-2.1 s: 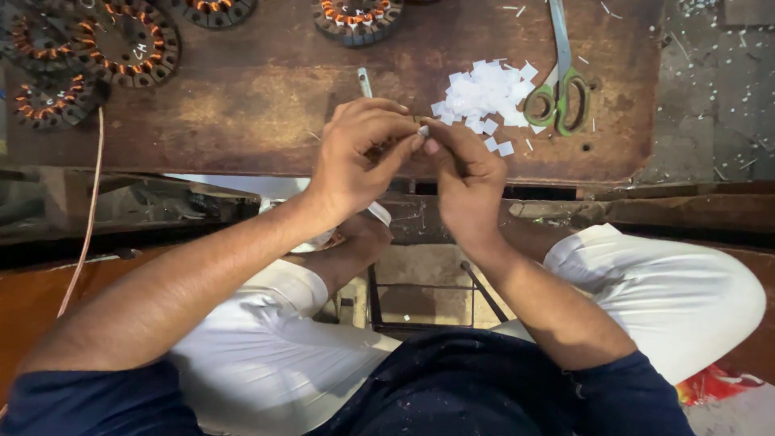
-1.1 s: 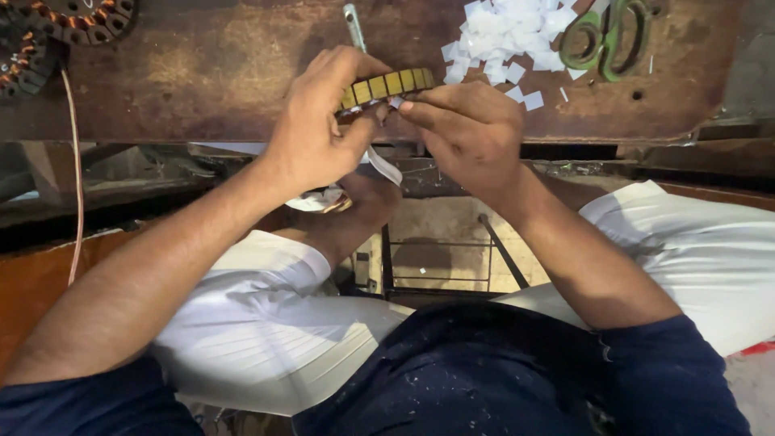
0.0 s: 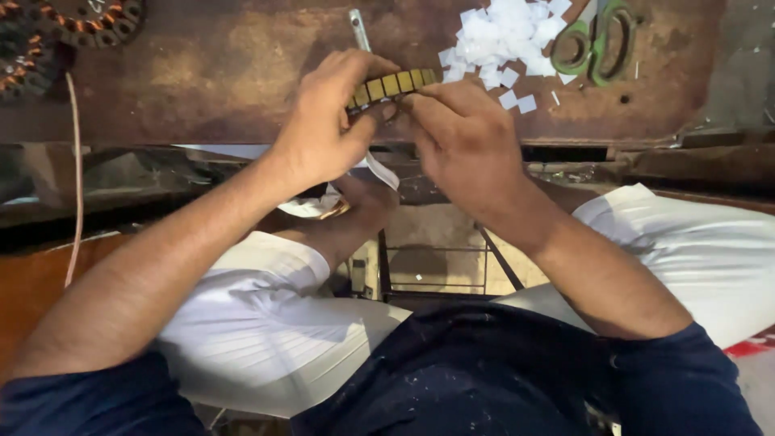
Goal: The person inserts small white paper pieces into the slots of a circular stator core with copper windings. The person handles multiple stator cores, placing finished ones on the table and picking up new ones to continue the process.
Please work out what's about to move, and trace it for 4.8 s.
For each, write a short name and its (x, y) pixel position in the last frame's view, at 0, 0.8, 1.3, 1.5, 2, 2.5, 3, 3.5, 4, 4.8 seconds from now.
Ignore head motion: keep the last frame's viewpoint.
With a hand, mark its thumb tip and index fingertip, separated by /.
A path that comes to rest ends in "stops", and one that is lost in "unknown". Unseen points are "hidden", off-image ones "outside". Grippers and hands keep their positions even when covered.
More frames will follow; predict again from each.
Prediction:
stator core with copper windings and metal shaft: (389, 91) (384, 118) (401, 118) (392, 103) (391, 106) (384, 97) (382, 90) stops
left hand: (370, 110)/(393, 72) (393, 139)/(394, 102) (397, 143)/(396, 96) (390, 126)/(398, 82) (371, 125)/(387, 89) (375, 113)/(389, 77) (378, 111)/(394, 71) stops
right hand: (412, 118)/(406, 101) (422, 131)/(433, 88) (419, 128)/(436, 93) (419, 120)/(424, 105) (418, 122)/(411, 81) (483, 114)/(493, 74) (462, 154)/(476, 102) (435, 151)/(458, 80) (464, 144)/(490, 77) (462, 148)/(488, 87)

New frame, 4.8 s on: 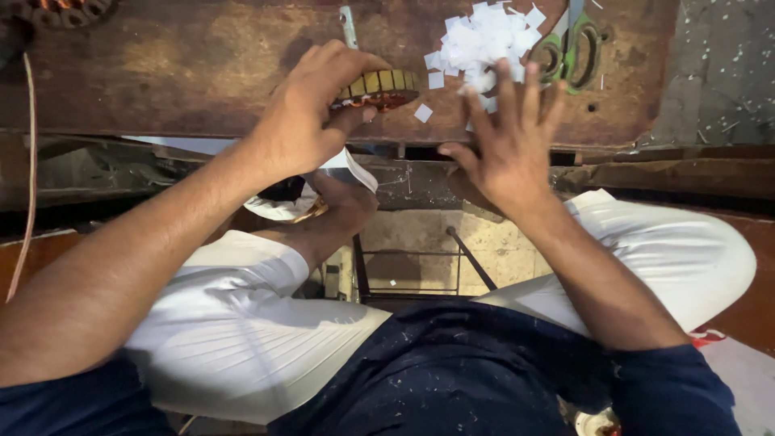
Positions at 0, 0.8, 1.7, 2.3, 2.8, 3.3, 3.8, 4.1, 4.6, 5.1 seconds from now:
stator core with copper windings and metal shaft: (373, 88) (374, 92) (372, 101) (368, 105) (366, 100) (372, 101) (369, 95) (368, 101) (382, 137) (378, 113)
small white paper piece: hidden hidden (426, 97) (407, 110) (393, 121) (386, 111) hidden hidden hidden hidden
left hand: (367, 110)/(383, 70) (368, 112)/(385, 72) (413, 102)/(407, 95) (404, 102)/(399, 84) (372, 126)/(378, 84) (371, 124)/(373, 84) (356, 117)/(372, 82) (358, 119)/(374, 80) (379, 164)/(373, 113) (376, 142)/(370, 95)
right hand: (442, 150)/(468, 92) (445, 154)/(462, 105) (440, 104)/(427, 88) (425, 113)/(417, 85) (399, 130)/(400, 120) (405, 122)/(398, 111) (391, 118)/(385, 111) (401, 115)/(384, 103) (411, 148)/(411, 109) (409, 131)/(423, 92)

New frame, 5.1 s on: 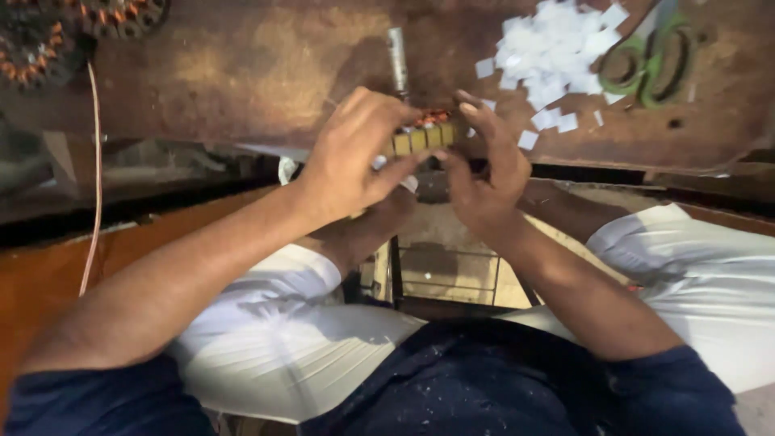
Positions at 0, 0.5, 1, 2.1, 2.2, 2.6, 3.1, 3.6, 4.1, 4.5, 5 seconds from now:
stator core with copper windings and metal shaft: (419, 133) (418, 123) (412, 119) (415, 120) (416, 114) (405, 113) (409, 115) (403, 119) (406, 118) (414, 127) (410, 126)
small white paper piece: hidden hidden hidden hidden hidden hidden hidden (524, 149) (493, 154) (464, 123) (458, 127)
left hand: (415, 162)/(411, 118) (416, 139)/(423, 100) (380, 146)/(406, 101) (401, 136)/(415, 104) (403, 132)/(418, 100) (395, 127)/(404, 89) (395, 137)/(409, 101) (392, 137)/(403, 101) (402, 137)/(412, 95) (455, 128)/(446, 119) (448, 128)/(440, 126)
right hand: (449, 150)/(466, 113) (443, 128)/(460, 101) (433, 142)/(433, 90) (479, 147)/(510, 84) (458, 150)/(483, 81) (477, 157)/(501, 105) (490, 135)/(528, 71) (493, 149)/(524, 96) (489, 166)/(496, 150) (479, 124)/(476, 106) (474, 123)/(462, 117)

